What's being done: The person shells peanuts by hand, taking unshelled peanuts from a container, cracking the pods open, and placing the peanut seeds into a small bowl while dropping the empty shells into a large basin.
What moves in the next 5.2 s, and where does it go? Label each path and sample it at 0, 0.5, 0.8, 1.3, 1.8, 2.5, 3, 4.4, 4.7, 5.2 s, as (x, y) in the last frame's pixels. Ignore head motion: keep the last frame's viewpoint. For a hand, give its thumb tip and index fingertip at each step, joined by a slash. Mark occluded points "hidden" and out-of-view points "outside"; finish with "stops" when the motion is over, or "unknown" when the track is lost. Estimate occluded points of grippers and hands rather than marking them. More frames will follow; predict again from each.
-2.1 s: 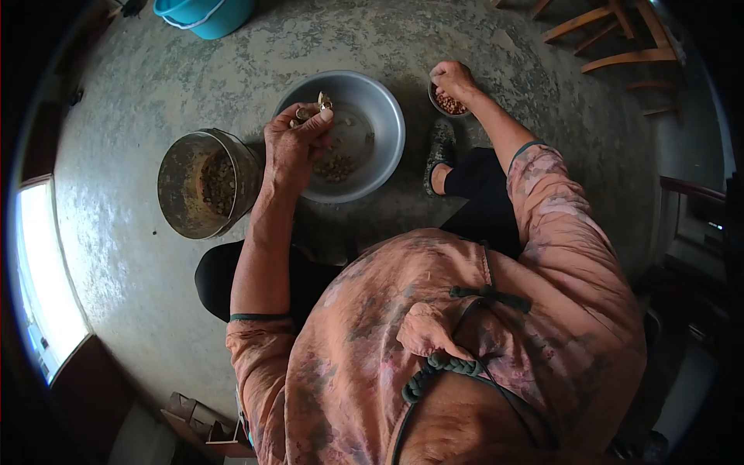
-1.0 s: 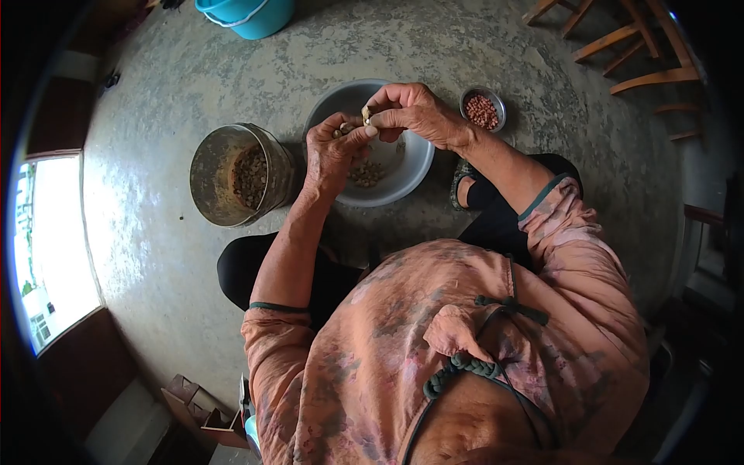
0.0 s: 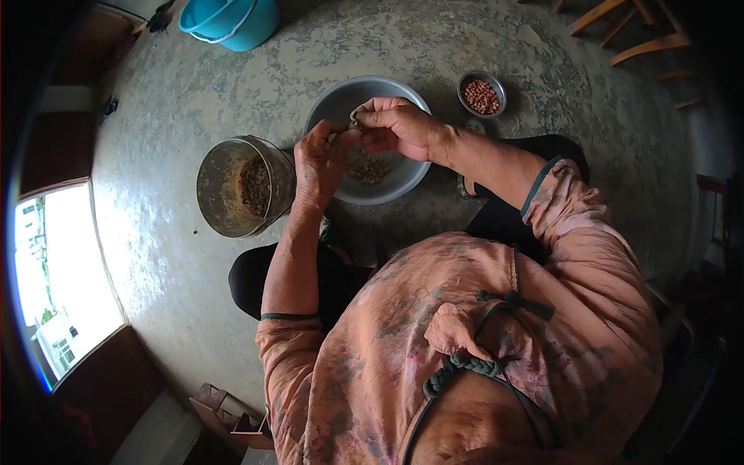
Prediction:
peanut pod: (355, 120) (359, 130) (358, 135) (357, 134) (356, 137) (365, 147) (367, 150) (357, 144) (356, 142) (359, 131)
left hand: (355, 137)/(347, 135) (355, 148)/(347, 141) (353, 150)/(347, 147) (354, 150)/(348, 146) (360, 148)/(348, 145) (360, 166)/(358, 160) (375, 165)/(369, 162) (353, 149)/(355, 157) (351, 147)/(354, 157) (351, 135)/(355, 150)
right hand: (361, 110)/(357, 119) (365, 118)/(355, 132) (365, 121)/(355, 136) (361, 126)/(355, 140) (360, 129)/(358, 141) (362, 142)/(360, 154) (366, 149)/(365, 162) (363, 152)/(361, 147) (364, 152)/(356, 143) (369, 144)/(361, 133)

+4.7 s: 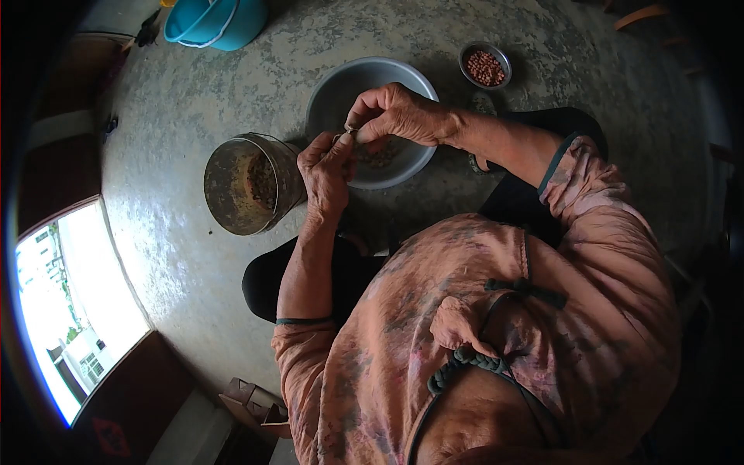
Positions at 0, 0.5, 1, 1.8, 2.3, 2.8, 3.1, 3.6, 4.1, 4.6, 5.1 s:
peanut pod: (350, 129) (352, 117) (358, 113) (350, 113) (348, 112) (354, 114) (359, 111) (355, 116) (346, 121) (346, 121) (306, 124)
left hand: (346, 134)/(350, 144) (344, 122)/(350, 137) (359, 127)/(351, 120) (350, 124)/(349, 135) (344, 122)/(348, 128) (347, 122)/(351, 131) (347, 121)/(353, 128) (343, 121)/(347, 134) (331, 125)/(344, 129) (339, 123)/(351, 128) (291, 130)/(302, 135)
right hand: (358, 138)/(350, 130) (364, 130)/(354, 119) (366, 111)/(355, 111) (361, 114)/(351, 110) (361, 111)/(350, 110) (363, 116)/(355, 108) (367, 119)/(358, 108) (361, 118)/(356, 115) (351, 127)/(350, 114) (361, 129)/(354, 118) (358, 105)/(356, 107)

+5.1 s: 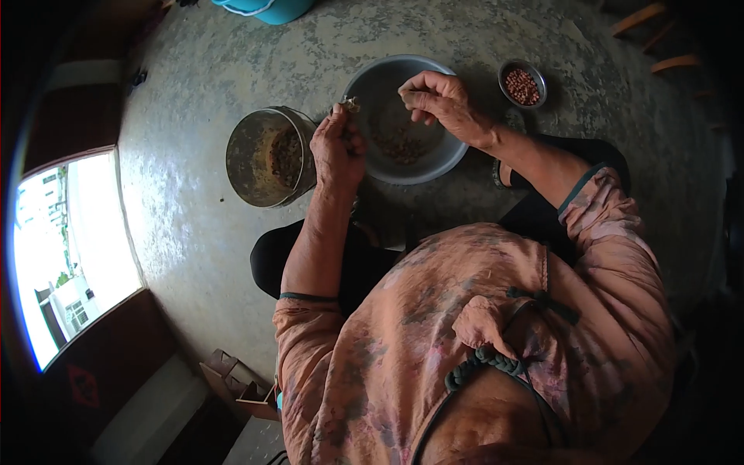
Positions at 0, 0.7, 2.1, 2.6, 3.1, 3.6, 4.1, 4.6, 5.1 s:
peanut pod: hidden hidden (402, 127) (407, 112) (404, 111) (411, 112) stops
left hand: (334, 107)/(344, 114) (269, 129)/(289, 125) (375, 106)/(424, 117) (394, 111)/(412, 115) (392, 109)/(408, 119) (397, 113)/(408, 124) (401, 116)/(404, 128) stops
right hand: (408, 96)/(404, 97) (479, 62)/(476, 63) (410, 138)/(414, 124) (411, 115)/(415, 112) (408, 118)/(406, 119) (413, 119)/(422, 116) (415, 125)/(422, 122) (413, 123)/(414, 117) (414, 121)/(414, 118)

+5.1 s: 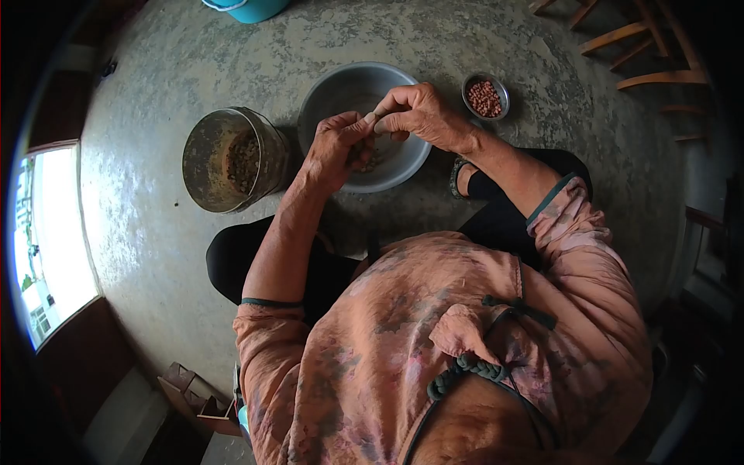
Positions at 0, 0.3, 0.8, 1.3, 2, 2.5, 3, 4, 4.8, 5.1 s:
peanut pod: (374, 120) (377, 120) (363, 102) (357, 85) (371, 101) (345, 83) (347, 86) (374, 92) hidden hidden
left hand: (371, 119)/(370, 132) (374, 115)/(379, 128) (356, 100)/(368, 110) (350, 83)/(364, 93) (367, 96)/(363, 115) (334, 83)/(344, 103) (335, 86)/(348, 96) (376, 108)/(369, 109) (205, 162)/(215, 169) (247, 129)/(266, 130)
right hand: (379, 126)/(379, 123) (383, 124)/(379, 120) (369, 107)/(366, 105) (366, 89)/(361, 84) (379, 97)/(374, 96) (356, 84)/(352, 84) (360, 80)/(350, 81) (380, 90)/(368, 93) (441, 65)/(429, 74) (494, 62)/(485, 68)

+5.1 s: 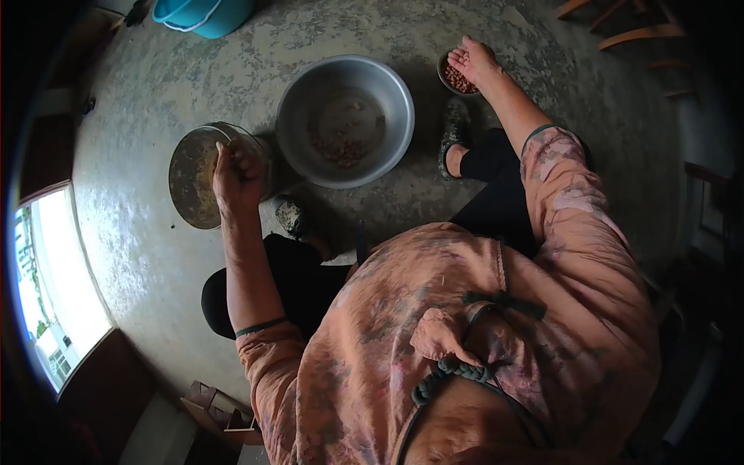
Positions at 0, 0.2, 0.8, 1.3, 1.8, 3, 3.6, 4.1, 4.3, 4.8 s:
peanut pod: hidden hidden (334, 128) (337, 125) (331, 114) (331, 110) (338, 121) (334, 112) (331, 105) (338, 87)
handful of unshelled peanuts: hidden (288, 153) (323, 140) (325, 141) (325, 151) (330, 149) hidden hidden hidden (324, 138)
left hand: (218, 143)/(237, 141) (269, 132)/(297, 130) (272, 119)/(336, 104) (284, 114)/(338, 107) (323, 122)/(329, 126) (326, 119)/(334, 121) (332, 116)/(344, 129) (329, 111)/(343, 122) (325, 107)/(339, 117) (311, 106)/(327, 112)
right hand: (463, 34)/(455, 43) (473, 29)/(479, 39) (338, 97)/(335, 90) (349, 123)/(342, 116) (339, 112)/(334, 105) (336, 114)/(333, 111) (344, 125)/(343, 123) (339, 116)/(336, 116) (337, 109)/(335, 109) (344, 86)/(337, 89)

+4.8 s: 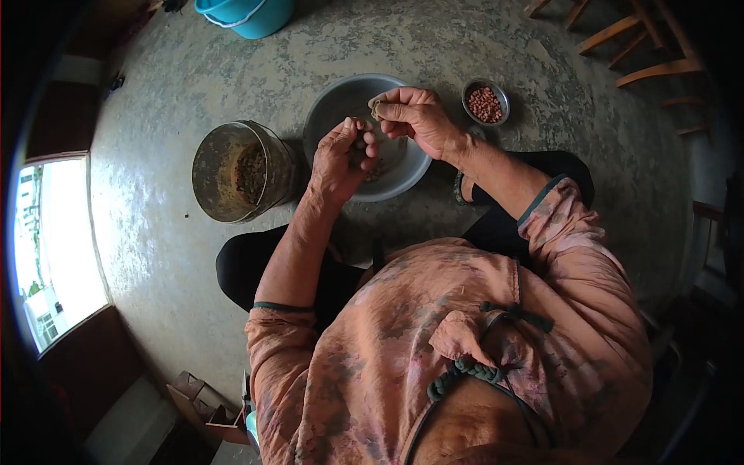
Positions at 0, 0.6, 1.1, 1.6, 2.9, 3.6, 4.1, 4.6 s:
peanut pod: (375, 106) (385, 110) (382, 121) hidden hidden hidden hidden hidden
peanut pod: hidden hidden hidden hidden (314, 154) (356, 131) (357, 120) (354, 119)
handful of unshelled peanuts: (357, 150) hidden hidden hidden (310, 162) (349, 145) (355, 151) (352, 155)
left hand: (348, 119)/(363, 127) (354, 122)/(366, 137) (364, 132)/(358, 140) (338, 140)/(336, 147) (260, 144)/(316, 125) (316, 113)/(364, 112) (348, 125)/(361, 125) (348, 127)/(357, 128)
right hand: (382, 105)/(374, 107) (389, 103)/(382, 107) (387, 120)/(379, 121) (494, 72)/(495, 72) (337, 125)/(332, 105) (369, 133)/(360, 126) (366, 125)/(360, 119) (360, 124)/(354, 121)

